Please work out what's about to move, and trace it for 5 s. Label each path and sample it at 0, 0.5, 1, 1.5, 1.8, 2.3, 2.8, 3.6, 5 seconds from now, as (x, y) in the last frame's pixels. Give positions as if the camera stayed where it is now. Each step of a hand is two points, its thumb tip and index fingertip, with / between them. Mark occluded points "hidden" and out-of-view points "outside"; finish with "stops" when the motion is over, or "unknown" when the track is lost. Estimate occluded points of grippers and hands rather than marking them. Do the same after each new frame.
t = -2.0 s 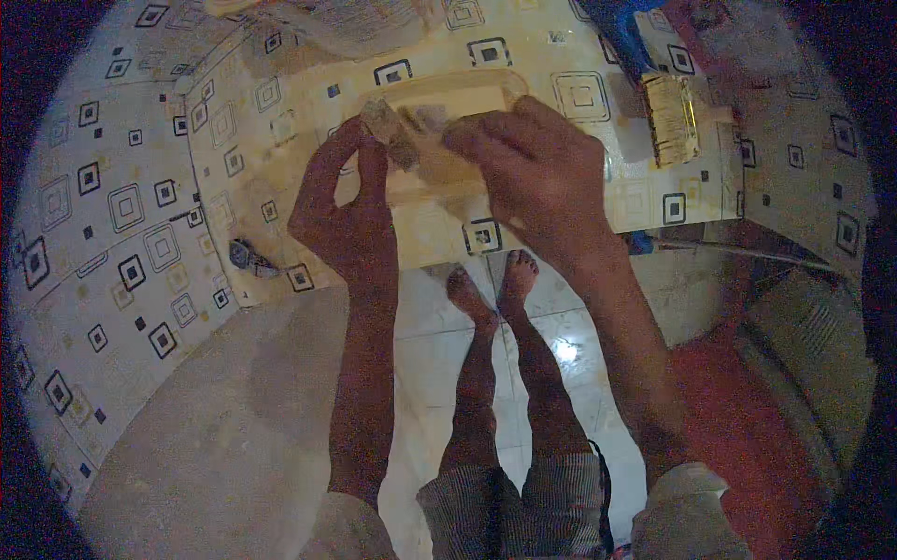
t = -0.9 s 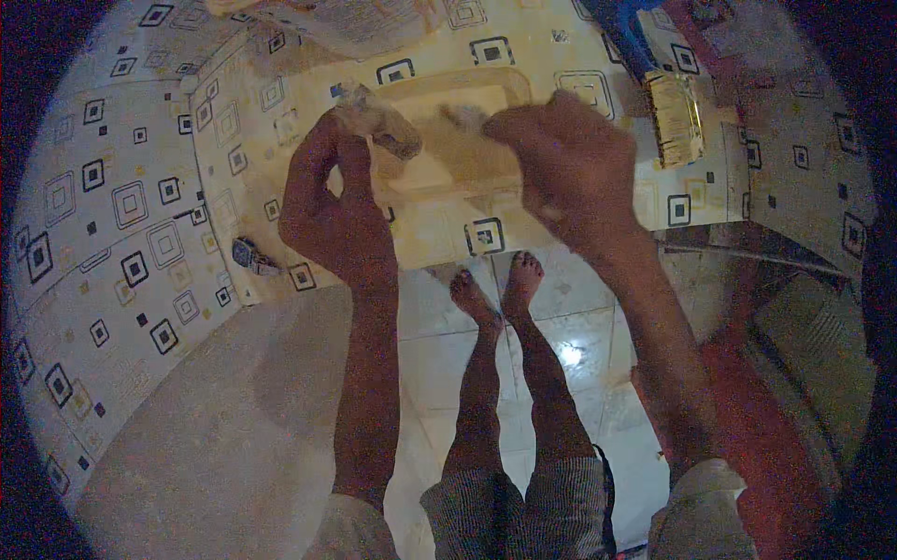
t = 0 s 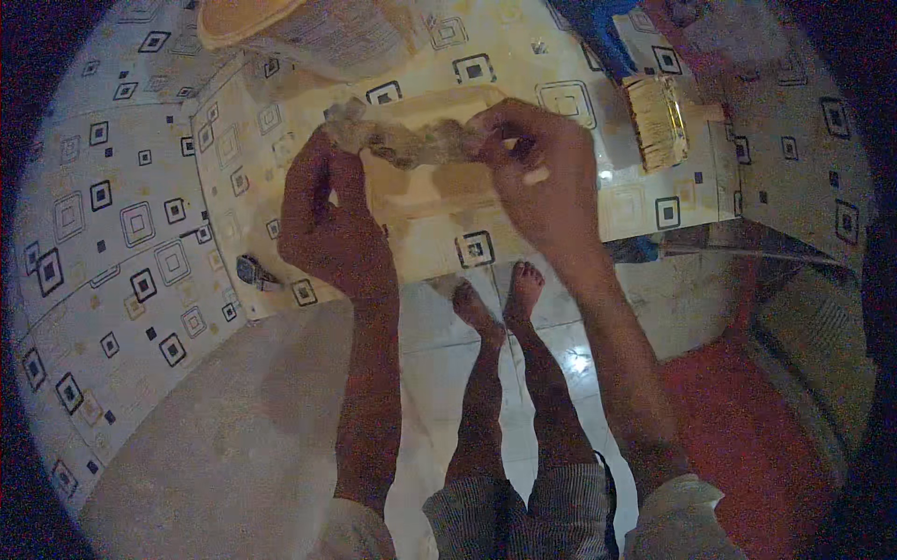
paint-stained crumpled strip: (373, 134) (363, 122) (337, 144) (321, 160) (312, 167) (328, 160) (361, 158) (437, 154) (463, 163)
paint-stained crumpled strip: (446, 140) (414, 128) (443, 126) (464, 126) (419, 178) (427, 142) (474, 133) (473, 149) (490, 141)
left hand: (341, 153)/(326, 134) (333, 127)/(311, 112) (321, 164)/(298, 149) (317, 185)/(296, 175) (309, 188)/(292, 179) (324, 182)/(309, 173) (361, 180)/(347, 166) (430, 190)/(421, 173) (411, 255)/(389, 226)
right hand: (478, 142)/(481, 131) (484, 159)/(433, 127) (450, 136)/(451, 122) (515, 153)/(478, 131) (440, 210)/(439, 186) (451, 162)/(437, 142) (532, 134)/(496, 127) (511, 160)/(496, 145) (541, 169)/(537, 163)

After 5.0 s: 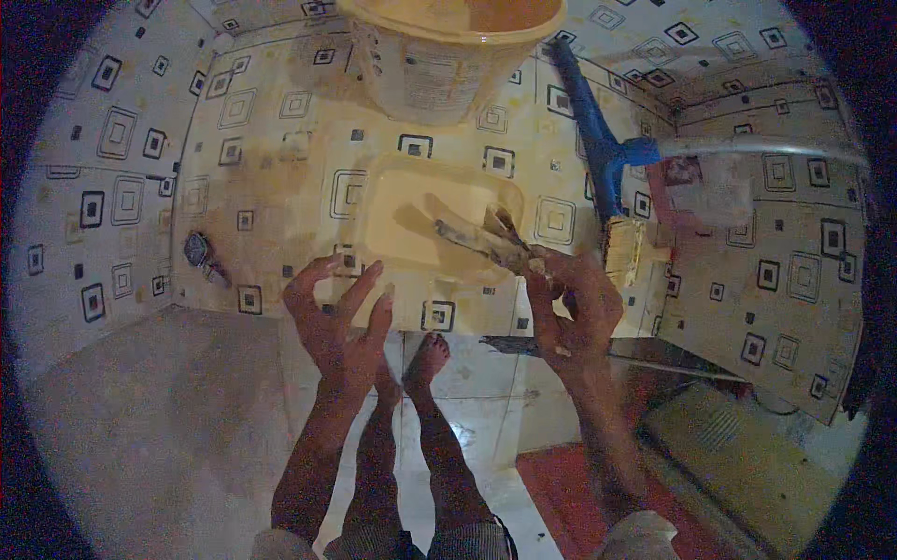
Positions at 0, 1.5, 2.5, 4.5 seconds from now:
paint-stained crumpled strip: (476, 241) (650, 311) (564, 235) (486, 239)
paint-stained crumpled strip: (507, 232) (658, 306) (562, 213) (520, 230)
left hand: (379, 301)/(376, 268) (365, 305)/(353, 280) (354, 342)/(340, 323) (507, 246)/(509, 251)
right hand: (536, 269)/(541, 265) (664, 340)/(659, 330) (608, 270)/(611, 269) (545, 249)/(555, 220)

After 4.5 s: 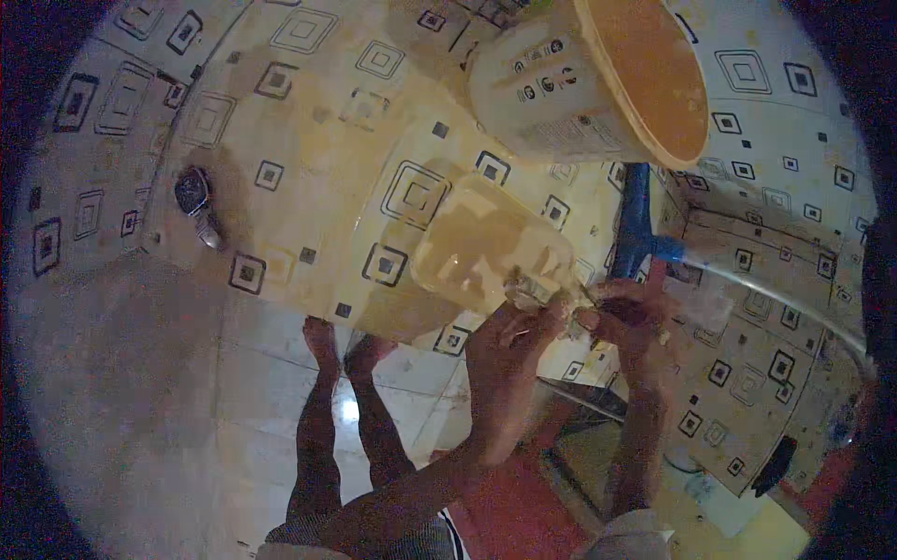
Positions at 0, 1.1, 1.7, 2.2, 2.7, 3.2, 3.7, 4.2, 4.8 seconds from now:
paint-stained crumpled strip: (533, 290) (559, 305) (549, 296) (540, 290) (534, 292) (542, 268) (543, 250) (531, 251) (536, 242)
paint-stained crumpled strip: (568, 294) (579, 308) (560, 298) (550, 287) (543, 294) (550, 269) (552, 254) (537, 256) (541, 247)
left hand: (560, 310)/(551, 309) (552, 316)/(542, 290) (541, 311)/(533, 291) (525, 306)/(517, 280) (521, 292)/(512, 267) (510, 277)/(514, 251) (523, 257)/(531, 221) (510, 255)/(521, 222) (511, 242)/(519, 216)
right hand: (582, 317)/(596, 293) (596, 302)/(595, 296) (589, 279)/(569, 272) (569, 287)/(565, 264) (562, 292)/(562, 275) (562, 285)/(565, 260) (560, 268)/(563, 246) (550, 269)/(551, 256) (552, 264)/(551, 254)

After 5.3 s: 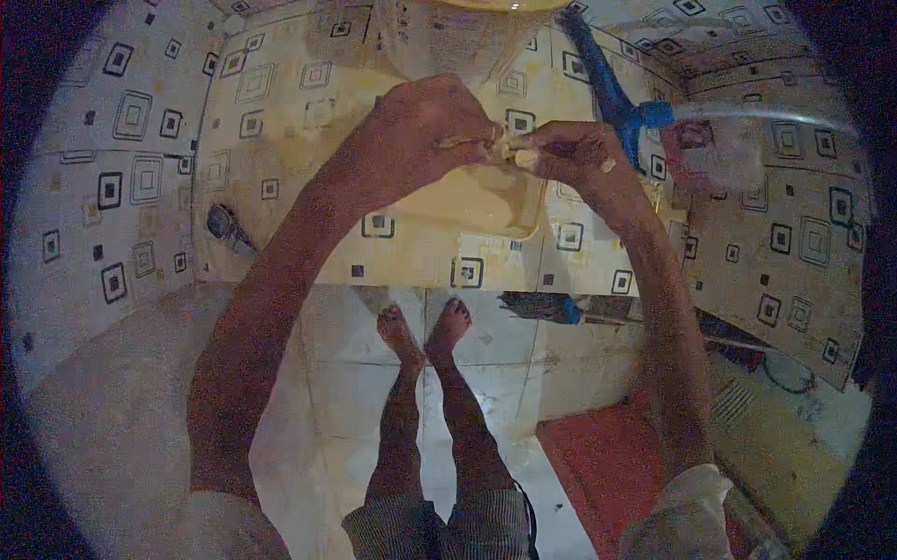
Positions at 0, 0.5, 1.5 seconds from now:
paint-stained crumpled strip: (505, 146) (497, 162) (497, 157)
paint-stained crumpled strip: (520, 151) (505, 168) (502, 159)
left hand: (478, 152)/(482, 132) (476, 162)/(482, 139) (479, 160)/(479, 151)
right hand: (527, 162)/(516, 148) (512, 180)/(511, 154) (523, 164)/(503, 149)

